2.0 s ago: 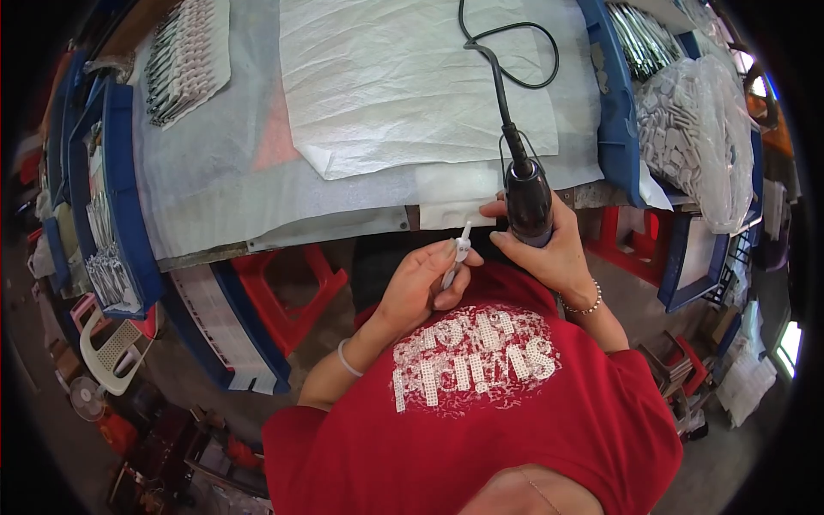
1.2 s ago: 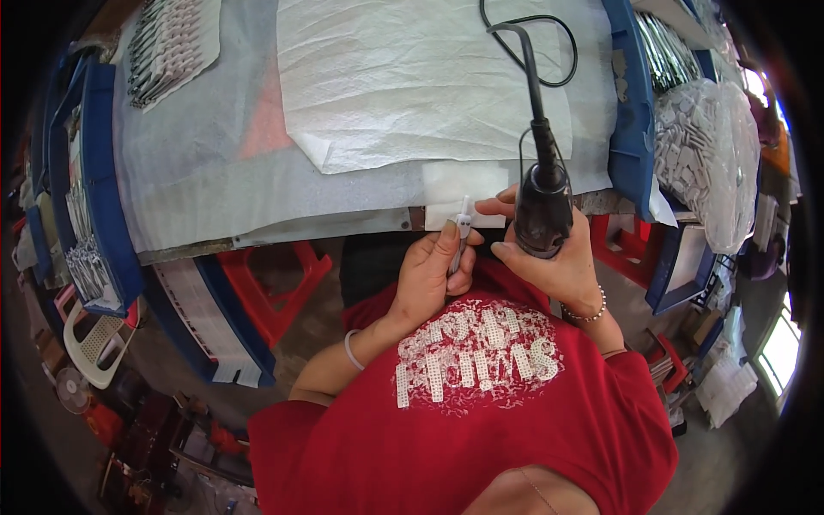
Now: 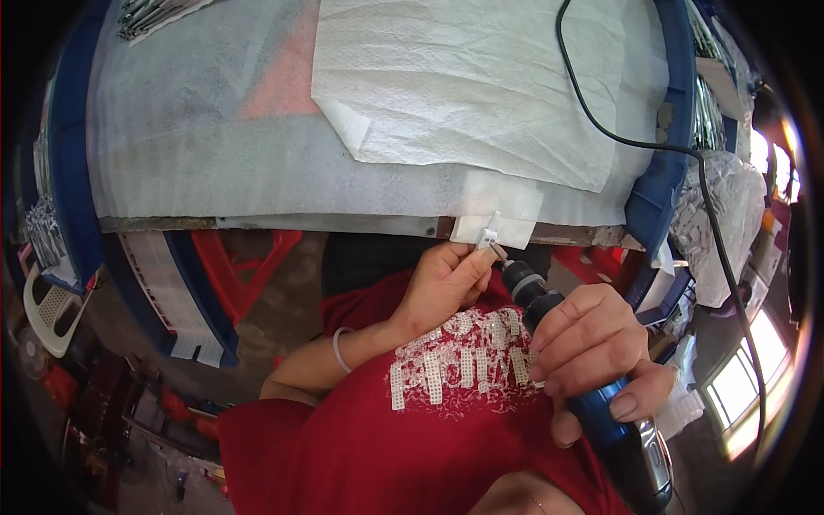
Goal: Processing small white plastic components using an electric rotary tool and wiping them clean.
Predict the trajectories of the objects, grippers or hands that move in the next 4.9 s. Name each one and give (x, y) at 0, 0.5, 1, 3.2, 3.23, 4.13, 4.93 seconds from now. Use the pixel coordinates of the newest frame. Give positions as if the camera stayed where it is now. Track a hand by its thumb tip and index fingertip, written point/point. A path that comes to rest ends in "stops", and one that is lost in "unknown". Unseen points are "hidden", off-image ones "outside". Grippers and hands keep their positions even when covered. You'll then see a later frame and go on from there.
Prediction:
blue and black electric screwdriver: (595, 399) (588, 390) (574, 386) (594, 391) (594, 391) (585, 382) (583, 389)
right hand: (541, 434)/(617, 406) (532, 425)/(604, 399) (521, 421)/(586, 390) (543, 424)/(607, 392) (541, 423)/(605, 391) (539, 420)/(594, 387) (532, 425)/(586, 378)

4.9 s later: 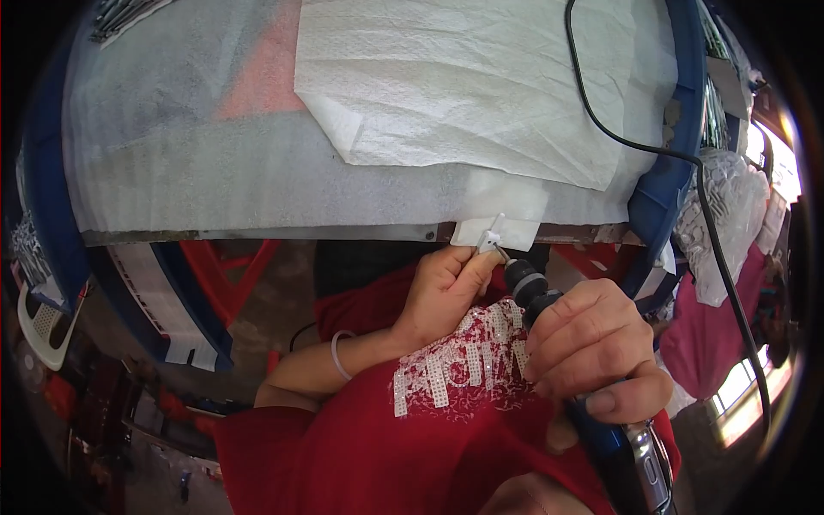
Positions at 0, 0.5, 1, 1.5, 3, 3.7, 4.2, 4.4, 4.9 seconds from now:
blue and black electric screwdriver: (595, 412) (589, 412) (581, 413) (601, 413) (662, 296) (680, 269) (688, 255) (684, 250) (682, 248)
metal compass with white plastic head: (485, 250) (487, 250) (487, 250) (485, 249) (467, 303) (512, 277) (576, 255) (568, 258) (542, 250)
left hand: (489, 255)/(501, 265) (490, 256)/(503, 263) (488, 259)/(501, 264) (494, 255)/(506, 265) (475, 311)/(497, 286) (545, 276)/(533, 275) (602, 265)/(580, 263) (594, 261)/(575, 265) (571, 258)/(553, 247)
right hand: (542, 445)/(600, 404) (538, 442)/(603, 411) (526, 440)/(583, 402) (548, 451)/(623, 409) (614, 289)/(643, 231) (656, 262)/(667, 213) (663, 251)/(674, 206) (656, 246)/(669, 203) (654, 247)/(663, 199)

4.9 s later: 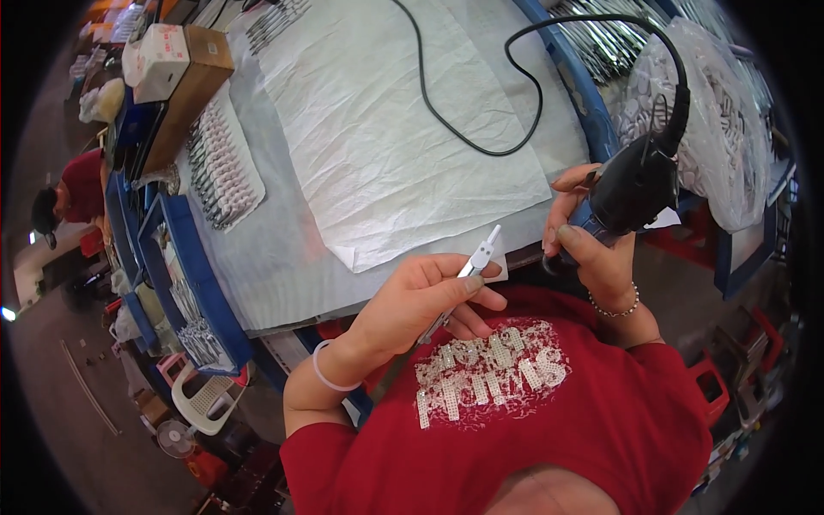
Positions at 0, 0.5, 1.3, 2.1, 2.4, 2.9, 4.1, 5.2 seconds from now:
blue and black electric screwdriver: (610, 206) (588, 218) (543, 195) (551, 205) (575, 210) (582, 226) (525, 248) (480, 398)
metal compass with white plastic head: (463, 279) (241, 201) (214, 154) hidden hidden hidden hidden hidden
metal compass with white plastic head: hidden (280, 32) (280, 32) (280, 32) (280, 32) (287, 39) (471, 300) (479, 288)
left hand: (475, 278)/(494, 272) (241, 205)/(241, 194) (214, 154)/(216, 148) (247, 74)/(252, 65) (292, 28)/(294, 23) (297, 36)/(293, 32) (465, 276)/(490, 291) (491, 289)/(508, 289)
right hand: (556, 231)/(559, 180) (541, 239)/(548, 183) (490, 227)/(502, 172) (502, 240)/(511, 180) (511, 248)/(526, 186) (518, 263)/(531, 200) (492, 289)/(493, 245) (471, 426)/(478, 393)

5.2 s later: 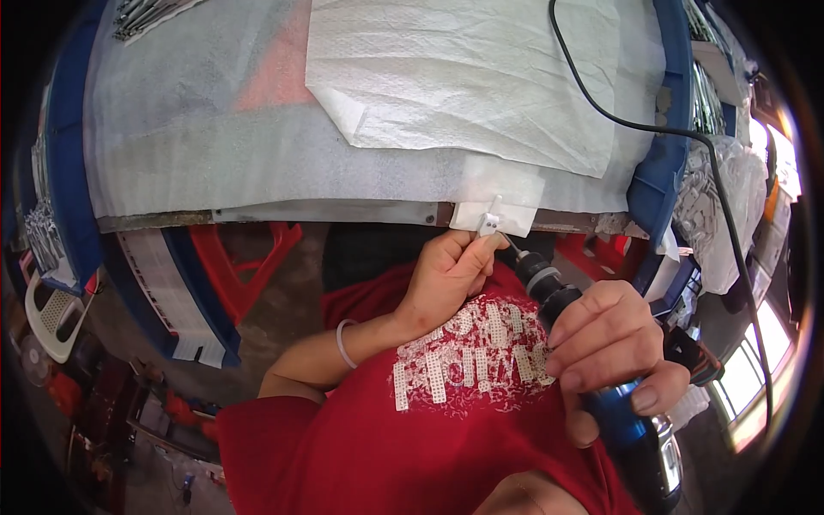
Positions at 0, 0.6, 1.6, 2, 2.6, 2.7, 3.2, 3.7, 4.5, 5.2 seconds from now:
blue and black electric screwdriver: (610, 402) (591, 384) (592, 380) (602, 384) (593, 371) (591, 370) (604, 370) (598, 370) (608, 374) (675, 342)
metal compass with white plastic head: (485, 234) (488, 234) (489, 233) (488, 235) (489, 236) (488, 235) (487, 233) (488, 234) (489, 233) (468, 247)
left hand: (491, 240)/(506, 247) (491, 243)/(497, 261) (492, 243)/(503, 251) (493, 241)/(505, 252) (494, 242)/(504, 253) (494, 244)/(503, 255) (493, 241)/(502, 253) (493, 240)/(494, 264) (494, 241)/(503, 252) (475, 224)/(497, 249)
right hand: (559, 436)/(642, 398) (532, 420)/(604, 380) (533, 414)/(599, 357) (552, 425)/(626, 369) (537, 412)/(602, 351) (537, 411)/(596, 353) (546, 407)/(610, 344) (547, 415)/(612, 355) (554, 411)/(622, 349) (646, 374)/(684, 266)

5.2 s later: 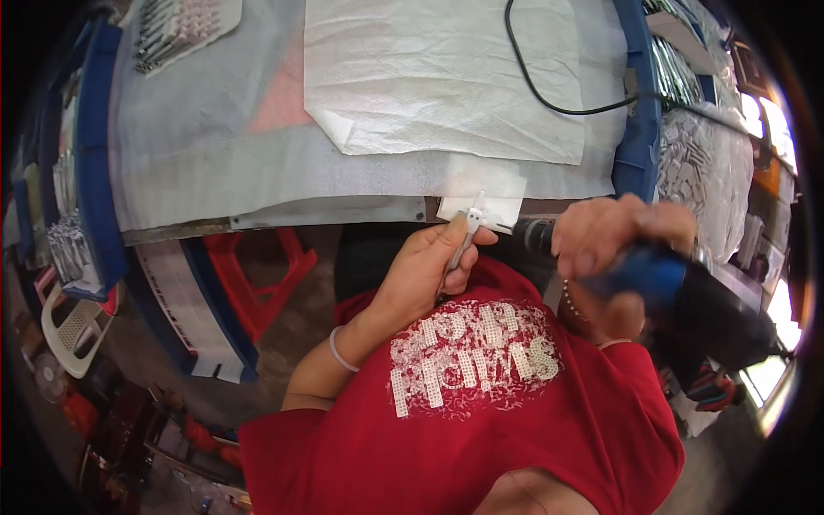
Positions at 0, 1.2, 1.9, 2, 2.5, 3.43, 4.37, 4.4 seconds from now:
blue and black electric screwdriver: (650, 281) (557, 97) stops
metal compass with white plastic head: (462, 242) (457, 237) (437, 223) (443, 224) (489, 234) (478, 257) (477, 229) (474, 231)
white wiping tissue: hidden hidden (683, 213) (679, 217) (568, 248) (563, 253) (562, 236) (558, 239)
left hand: (466, 219)/(490, 242) (454, 213)/(479, 235) (425, 204)/(461, 220) (430, 206)/(465, 220) (490, 225)/(507, 221) (483, 246)/(478, 272) (495, 234)/(497, 233) (497, 237)/(498, 233)
right hand: (628, 320)/(648, 210) (645, 207)/(656, 205) (695, 230)/(694, 215) (690, 234)/(690, 219) (589, 253)/(580, 244) (552, 250)/(543, 223) (576, 259)/(571, 182) (557, 269)/(566, 189)

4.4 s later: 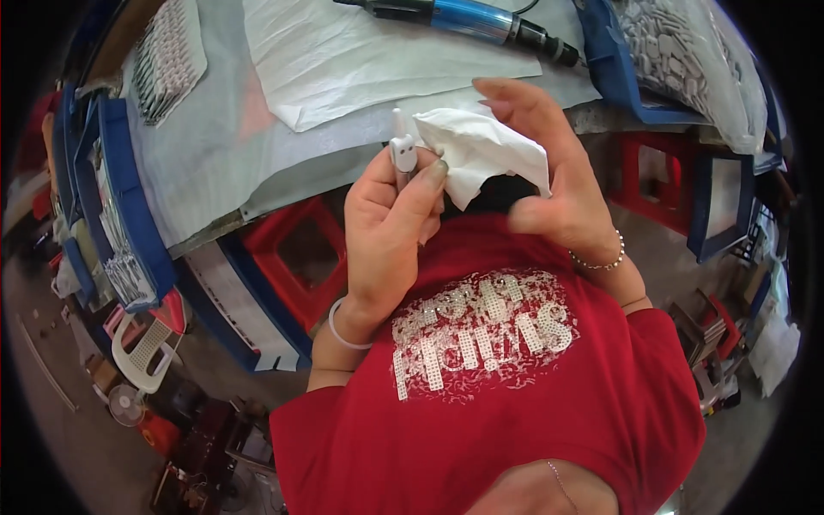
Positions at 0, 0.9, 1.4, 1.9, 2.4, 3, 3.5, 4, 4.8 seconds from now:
metal compass with white plastic head: (404, 170) (418, 218) (432, 201) hidden hidden hidden (452, 201) (451, 192) (439, 182)
white wiping tissue: (479, 148) (447, 195) (452, 183) (454, 196) (450, 222) (446, 184) (502, 137) (488, 135) (475, 144)
left hand: (429, 169)/(434, 166) (439, 196)/(461, 186) (445, 202)/(464, 198) (452, 205)/(470, 206) (453, 202)/(470, 208) (451, 203)/(465, 207) (455, 205)/(479, 208) (459, 210)/(468, 199) (437, 199)/(431, 174)
right hand: (494, 182)/(484, 97) (467, 189)/(443, 167) (466, 177)/(449, 158) (466, 187)/(445, 162) (472, 192)/(453, 166) (450, 197)/(443, 173) (492, 140)/(480, 116) (479, 156)/(470, 128) (469, 158)/(453, 138)

